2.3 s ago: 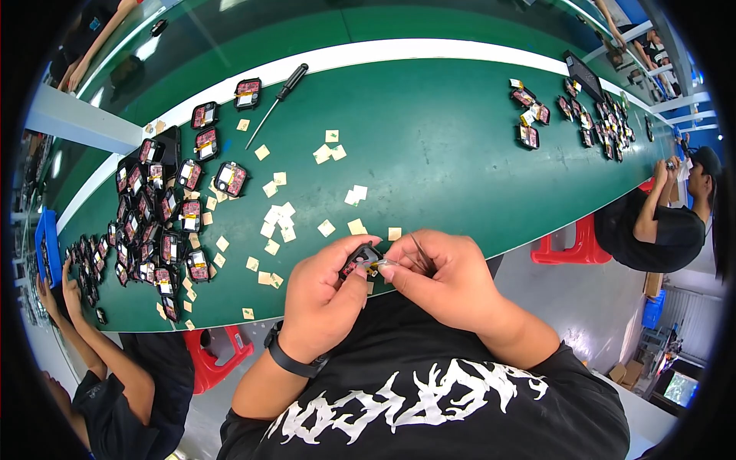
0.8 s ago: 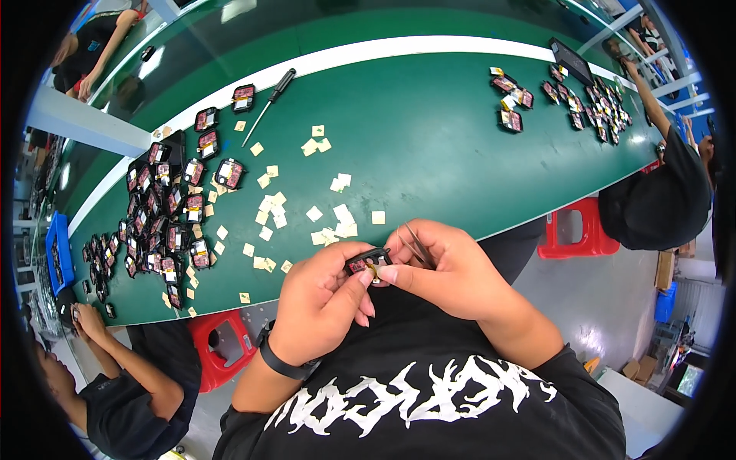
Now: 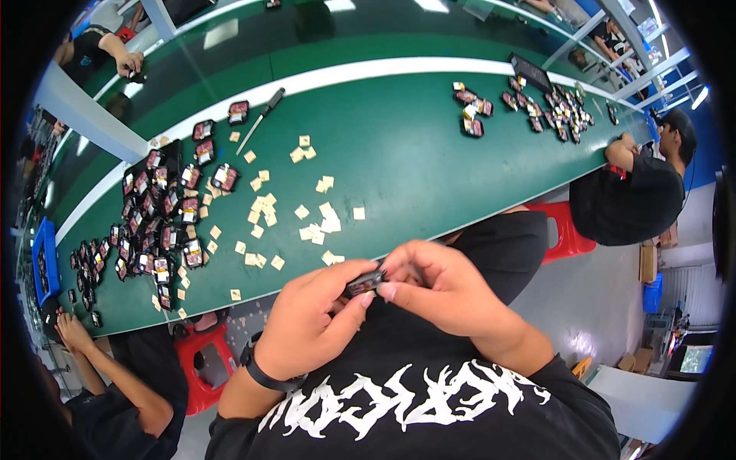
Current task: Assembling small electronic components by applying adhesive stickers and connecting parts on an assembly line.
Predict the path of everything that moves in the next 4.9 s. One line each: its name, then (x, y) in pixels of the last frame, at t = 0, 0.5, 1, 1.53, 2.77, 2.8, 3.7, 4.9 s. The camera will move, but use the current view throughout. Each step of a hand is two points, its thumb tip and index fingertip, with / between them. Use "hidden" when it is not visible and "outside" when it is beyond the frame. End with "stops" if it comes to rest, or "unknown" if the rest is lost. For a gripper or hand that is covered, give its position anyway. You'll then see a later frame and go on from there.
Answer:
black watch module with pink circuit board: (365, 283) (162, 263) (129, 234) hidden (102, 235) stops
black watch module with pink circuit board: (473, 127) (473, 127) (438, 155) (393, 192) (351, 224) (343, 226) (335, 243) (328, 261)
metal tweezers: (414, 274) hidden hidden hidden hidden hidden (353, 234) (350, 254)
left hand: (361, 299)/(369, 266) (164, 260)/(157, 253) (133, 225)/(133, 229) (125, 221)/(119, 225) (344, 220)/(349, 200) (335, 218)/(346, 203) (326, 249)/(332, 212) (319, 273)/(319, 230)
right hand: (383, 289)/(384, 280) (482, 137)/(480, 124) (440, 137)/(433, 126) (400, 181)/(388, 167) (395, 209)/(393, 214) (396, 207)/(396, 215) (369, 238)/(376, 232) (344, 266)/(360, 269)

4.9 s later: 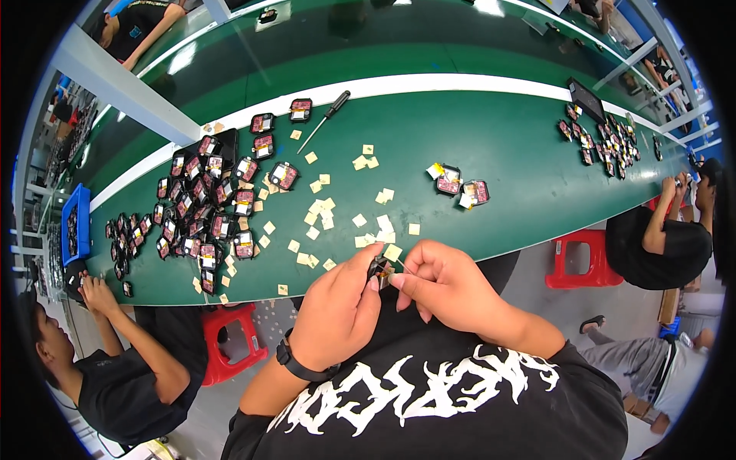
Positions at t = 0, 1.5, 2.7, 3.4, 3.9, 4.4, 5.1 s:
black watch module with pink circuit board: (381, 271) (363, 259) (354, 255) (288, 244) (186, 209) hidden hidden
black watch module with pink circuit board: (447, 181) (447, 181) (447, 181) (457, 183) (445, 188) (403, 213) (384, 233)
left hand: (371, 282)/(378, 242) (360, 269)/(378, 243) (357, 251)/(370, 248) (286, 251)/(293, 227) (189, 210)/(174, 190) (408, 230)/(409, 197) (396, 237)/(391, 225)
right hand: (395, 278)/(409, 282) (376, 267)/(389, 268) (440, 216)/(443, 216) (453, 201)/(463, 171) (444, 200)/(445, 171) (417, 238)/(421, 209) (424, 226)/(430, 234)

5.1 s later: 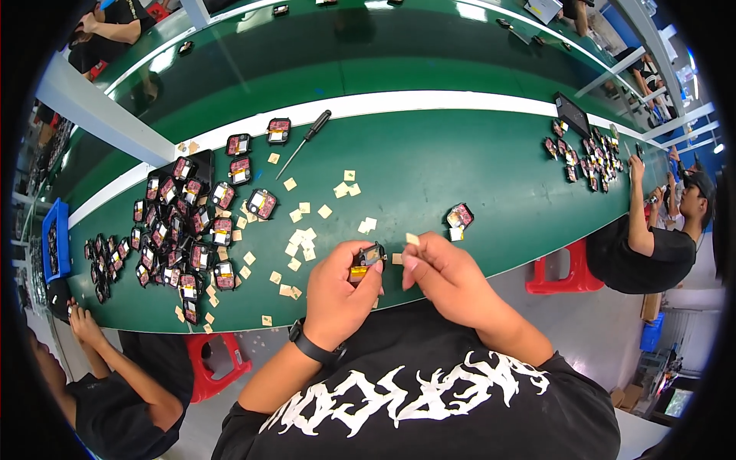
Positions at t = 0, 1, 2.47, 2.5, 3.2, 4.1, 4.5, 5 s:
left hand: (379, 266)/(373, 252) (377, 269)/(376, 250) (377, 274)/(381, 255) (377, 274)/(381, 254) (371, 274)/(377, 251) (367, 277)/(379, 254) (355, 271)/(369, 251) (362, 260)/(366, 249)
right hand: (408, 257)/(414, 264) (391, 276)/(403, 274) (392, 274)/(406, 269) (393, 275)/(407, 269) (393, 272)/(393, 265) (375, 268)/(386, 259) (375, 275)/(380, 262) (459, 232)/(476, 207)

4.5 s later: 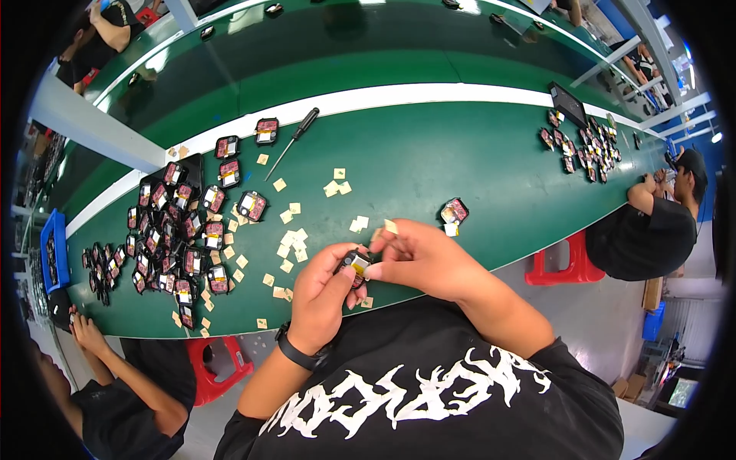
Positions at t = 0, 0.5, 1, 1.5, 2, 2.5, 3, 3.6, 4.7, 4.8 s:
black watch module with pink circuit board: (355, 267) (351, 263) (360, 260) (358, 270) (198, 254) hidden hidden hidden hidden hidden
black watch module with pink circuit board: (453, 212) (457, 211) (454, 211) (455, 219) (436, 217) (349, 282) (352, 265) (341, 257) stops
metal tweezers: hidden hidden hidden hidden hidden hidden (423, 255) (399, 284) (385, 279) (386, 279)
left hand: (349, 270)/(364, 248) (356, 259)/(360, 247) (362, 269)/(363, 235) (341, 296)/(355, 240) (201, 257)/(189, 240) (337, 283)/(341, 239) (353, 274)/(350, 243) (344, 266)/(341, 240) (342, 271)/(342, 250) (343, 270)/(341, 248)
right hand: (370, 274)/(375, 260) (456, 227)/(474, 201) (443, 239)/(466, 199) (447, 229)/(461, 197) (436, 228)/(437, 192) (381, 298)/(339, 253) (397, 251)/(430, 268) (373, 274)/(384, 273) (360, 276)/(373, 275) (361, 277)/(376, 274)

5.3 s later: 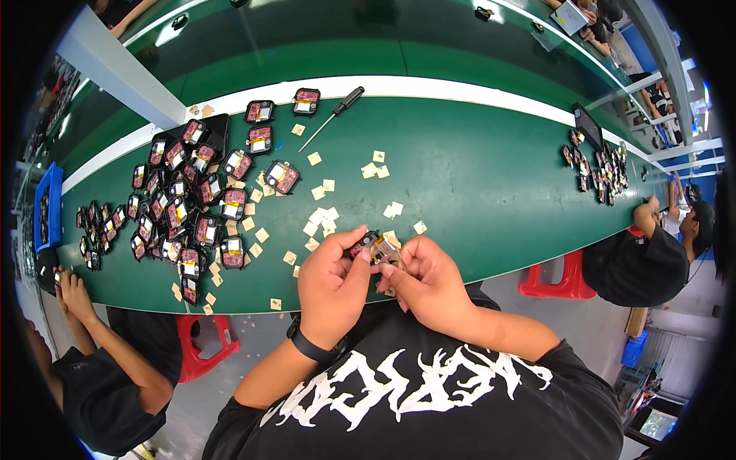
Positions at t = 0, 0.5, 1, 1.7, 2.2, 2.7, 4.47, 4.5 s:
metal tweezers: (405, 266) (421, 245) (420, 252) (413, 260) (409, 257) (407, 245) (439, 255) (439, 255)
right hand: (387, 269)/(402, 268) (394, 248)/(398, 235) (397, 258)/(398, 242) (394, 260)/(394, 251) (384, 258)/(384, 250) (375, 247)/(383, 250) (416, 259)/(417, 252) (419, 259)/(421, 254)

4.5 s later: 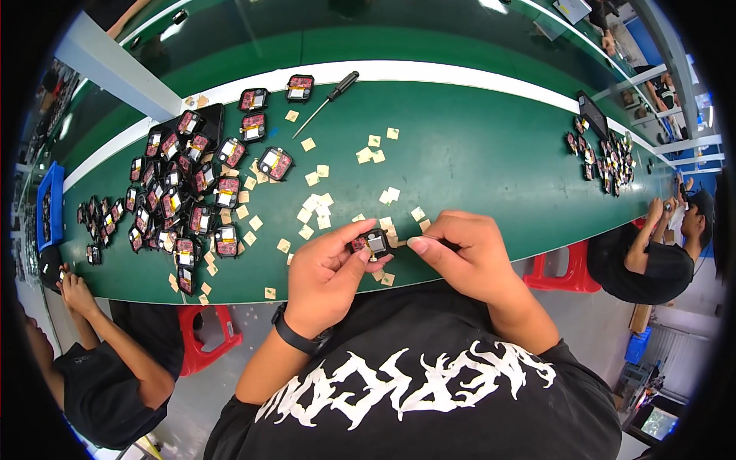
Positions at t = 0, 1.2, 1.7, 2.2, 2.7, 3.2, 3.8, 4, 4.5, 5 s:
black watch module with pink circuit board: (371, 244) (194, 188) hidden hidden hidden hidden hidden hidden hidden hidden
metal tweezers: (437, 243) (430, 251) (388, 258) (349, 264) (344, 247) (345, 255) (345, 259) (349, 263) (356, 256) (352, 260)
bunch of black watch modules: (582, 147) (582, 147) (582, 147) (582, 147) (577, 165) (575, 164) (567, 155) (563, 153) (527, 156) (454, 159)
left hand: (366, 251)/(372, 220) (195, 199)/(184, 176) (398, 289)/(401, 239) (335, 262)/(330, 256) (342, 253)/(328, 253) (338, 259)/(327, 253) (339, 260)/(329, 258) (341, 258)/(332, 255) (345, 255)/(335, 256) (330, 264)/(326, 255)
right hand: (416, 247)/(419, 242) (423, 256)/(427, 249) (415, 277)/(406, 264) (590, 162)/(608, 159) (596, 161)/(602, 156) (589, 154)/(599, 144) (562, 140)/(567, 121) (555, 139)/(560, 121) (514, 143)/(521, 117) (426, 154)/(436, 117)

